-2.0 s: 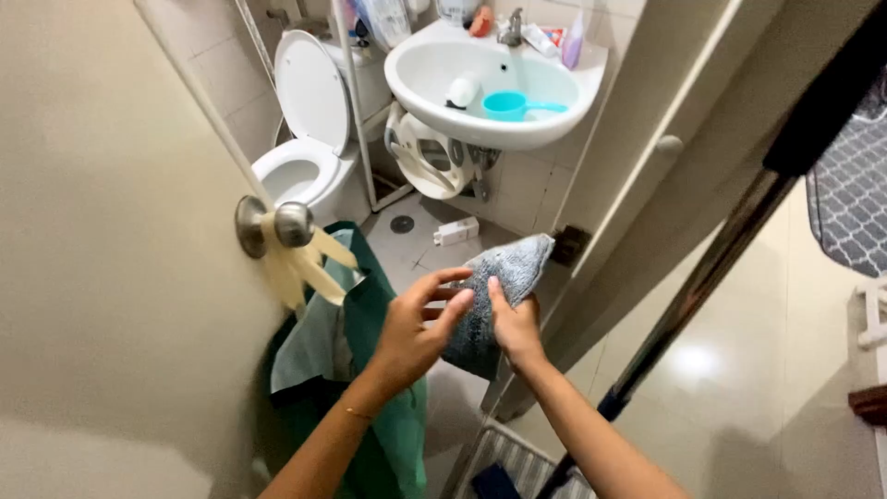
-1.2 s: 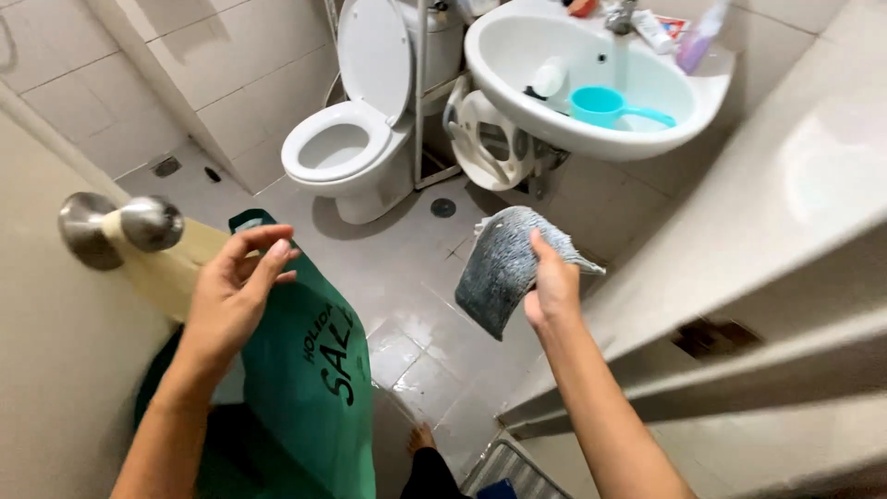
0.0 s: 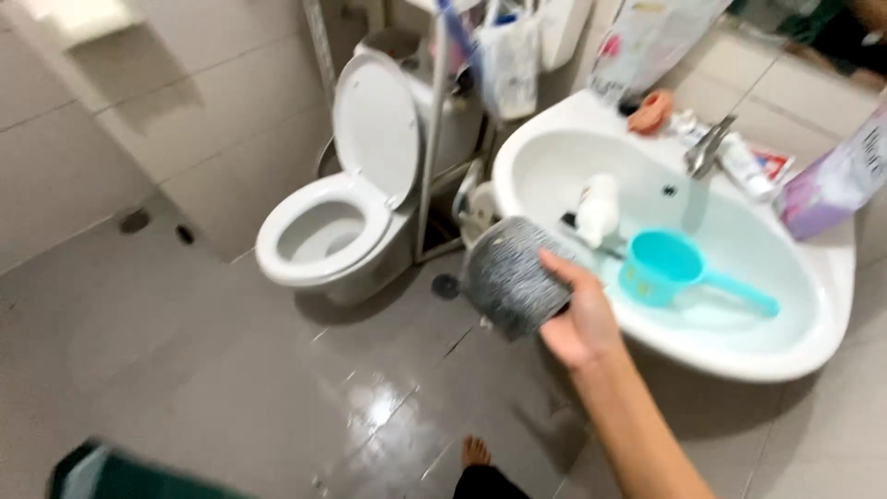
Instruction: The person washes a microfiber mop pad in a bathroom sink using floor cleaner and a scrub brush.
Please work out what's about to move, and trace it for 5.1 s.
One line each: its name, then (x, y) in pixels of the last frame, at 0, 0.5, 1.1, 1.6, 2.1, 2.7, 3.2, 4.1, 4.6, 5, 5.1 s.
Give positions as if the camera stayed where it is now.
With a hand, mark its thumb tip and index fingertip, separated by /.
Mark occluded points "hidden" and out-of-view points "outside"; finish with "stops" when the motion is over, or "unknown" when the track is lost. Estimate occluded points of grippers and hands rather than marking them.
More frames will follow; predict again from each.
gray microfiber mop pad: (516, 277) (503, 221) (475, 206) (488, 206) hidden hidden hidden hidden hidden hidden hidden
white pump bottle: (597, 209) (597, 209) (597, 209) (570, 195) (581, 91) outside outside outside outside outside (274, 7)
right hand: (546, 250)/(525, 240) (564, 166)/(532, 159) (571, 191)/(569, 191) (566, 236)/(555, 202) (572, 97)/(606, 63) outside outside outside outside (297, 35)/(307, 33) (310, 47)/(321, 46)

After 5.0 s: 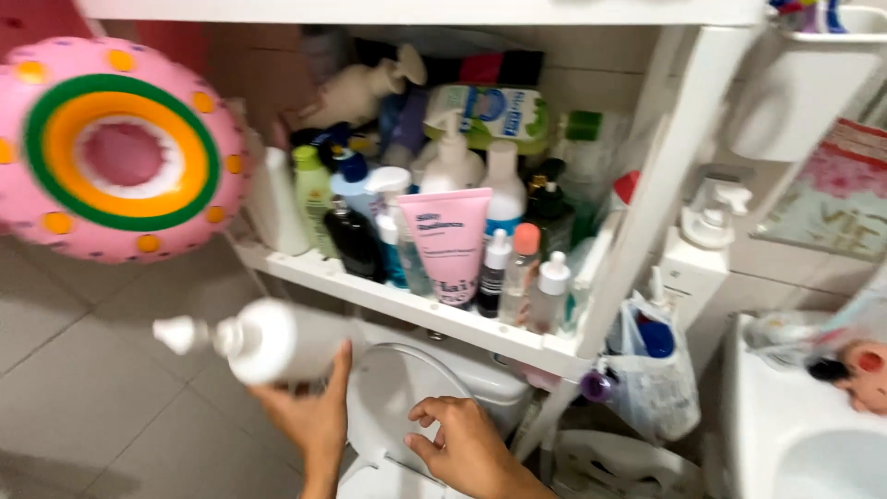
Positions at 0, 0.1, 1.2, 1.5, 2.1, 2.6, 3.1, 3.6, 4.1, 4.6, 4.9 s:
white pump bottle: (284, 344) (340, 388) hidden hidden hidden hidden hidden hidden hidden hidden hidden
left hand: (346, 346)/(259, 343) (384, 390)/(303, 379) (470, 360)/(456, 354) (494, 411)/(458, 386) outside outside outside outside outside outside (886, 351)/outside
right hand: (408, 441)/(412, 418) (427, 441)/(430, 418) (533, 472)/(535, 460) (624, 447)/(619, 432) outside outside outside outside outside outside outside

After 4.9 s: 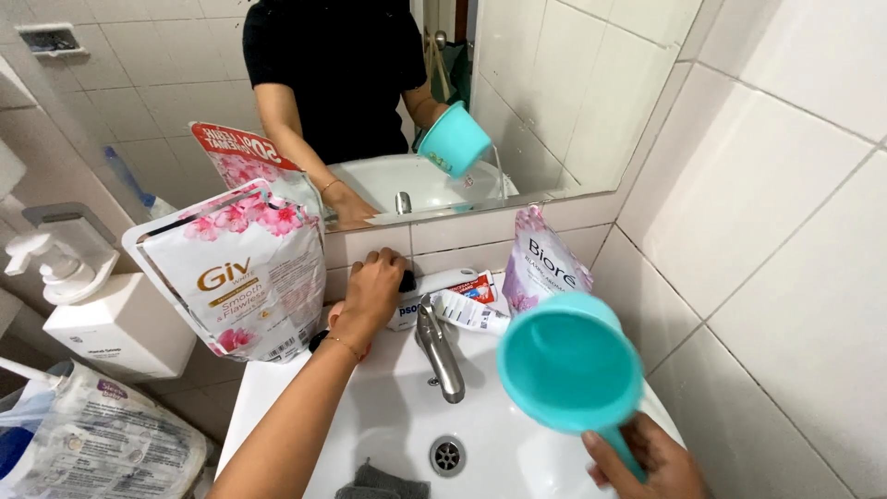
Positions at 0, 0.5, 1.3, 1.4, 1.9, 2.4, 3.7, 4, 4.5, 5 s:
teal water dipper: (568, 365) (429, 278) (400, 274) (359, 358) hidden hidden outside outside outside hidden
white scrub brush with black bristles: (432, 280) (374, 276) stops
left hand: (392, 287)/(399, 268) (362, 322)/(361, 307) (341, 376)/(317, 335) (323, 423)/(244, 331) unknown
right hand: (589, 428)/(607, 423) (496, 330)/(477, 296) (479, 363)/(480, 321) (467, 403)/(462, 352) outside unknown

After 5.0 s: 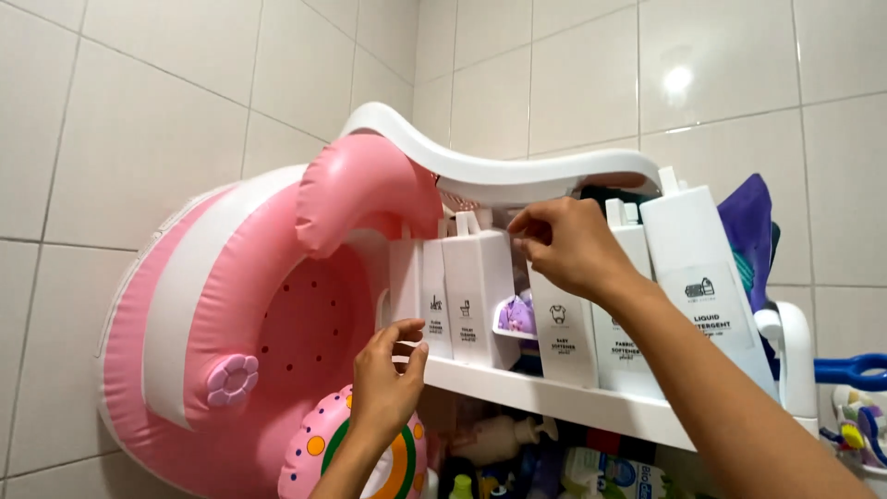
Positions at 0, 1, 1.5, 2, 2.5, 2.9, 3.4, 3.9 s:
white floor cleaner jug: (437, 302) (437, 302) (420, 276) (410, 272) (393, 277) (344, 297) (382, 494) outside
white screw cap: hidden hidden hidden hidden (357, 232) (263, 250) (395, 416) outside
left hand: (422, 344)/(420, 323) (424, 223)/(420, 213) (438, 198)/(430, 211) (417, 203)/(401, 212) (356, 268)/(348, 270) (263, 292)/(250, 296) (350, 425)/(356, 396) outside
right hand: (523, 242)/(513, 234) (448, 283)/(439, 257) (448, 286)/(432, 240) (448, 291)/(431, 244) (455, 290)/(435, 245) (449, 297)/(433, 252) (397, 404)/(379, 398) outside

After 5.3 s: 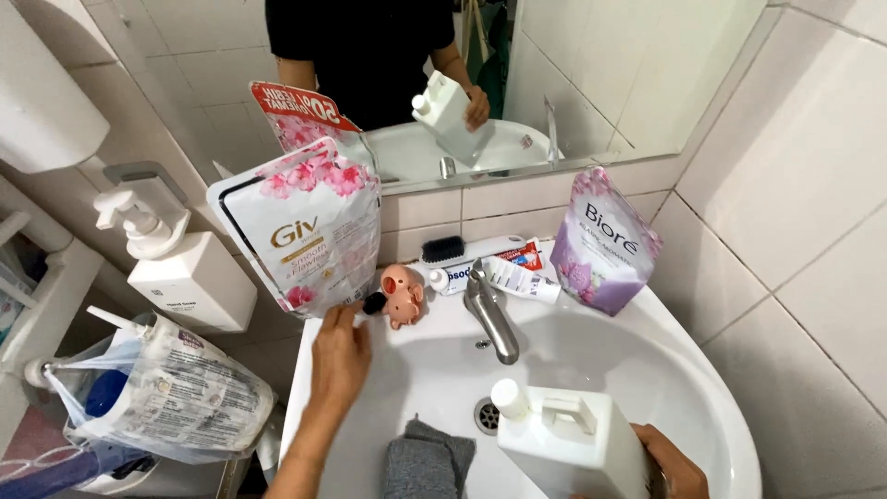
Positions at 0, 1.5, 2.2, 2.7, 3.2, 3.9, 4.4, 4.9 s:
white floor cleaner jug: (571, 446) (630, 445) (664, 460) (686, 477) (695, 481) (708, 498) (707, 488) (709, 489)
white screw cap: (509, 398) (582, 373) (587, 380) (594, 393) (606, 391) hidden hidden hidden
black drain plug: (373, 302) (485, 413) (498, 421) stops
metal faucet lever: (478, 281) (478, 281) (483, 284) (497, 280) (497, 280) (502, 282) stops
left hand: (371, 329)/(370, 307) (469, 421)/(475, 415) (501, 322)/(492, 317) (586, 347)/(605, 325) (614, 375)/(600, 373) (533, 279)/(502, 279) (534, 280)/(514, 287) (534, 278)/(511, 289)
right hand: (596, 480)/(614, 433) (622, 476)/(665, 435) (664, 498)/(705, 441) outside/(727, 455) outside/(740, 466) outside/(754, 492) outside/(756, 490) outside/(764, 494)

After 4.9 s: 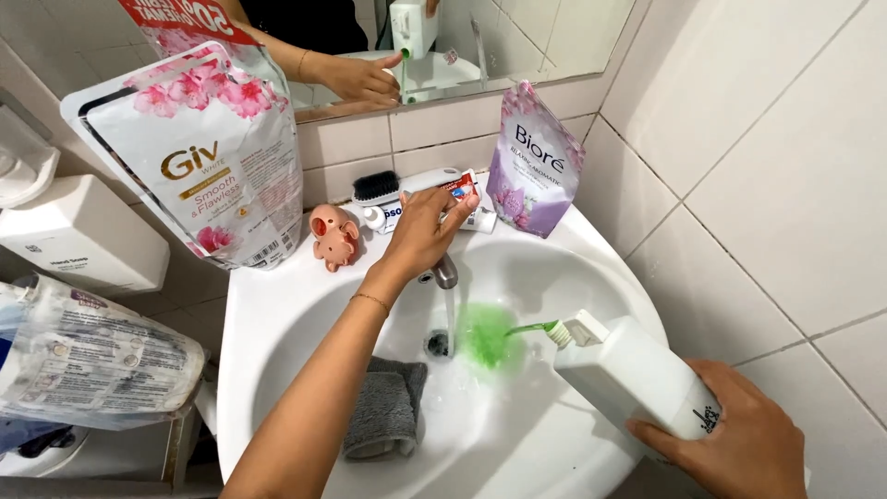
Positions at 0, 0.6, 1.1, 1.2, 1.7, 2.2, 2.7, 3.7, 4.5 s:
white floor cleaner jug: (638, 385) (663, 388) (627, 401) (600, 401) (445, 452) outside hidden hidden hidden
white screw cap: hidden hidden hidden (534, 288) (291, 423) outside hidden hidden hidden
left hand: (473, 203)/(451, 219) (459, 188)/(438, 217) (512, 235)/(494, 256) (542, 264)/(516, 289) (323, 460)/(333, 400) unknown
right hand: (631, 428)/(682, 382) (648, 410)/(709, 373) (624, 427)/(671, 370) (600, 433)/(646, 369) outside/(479, 394) outside unknown

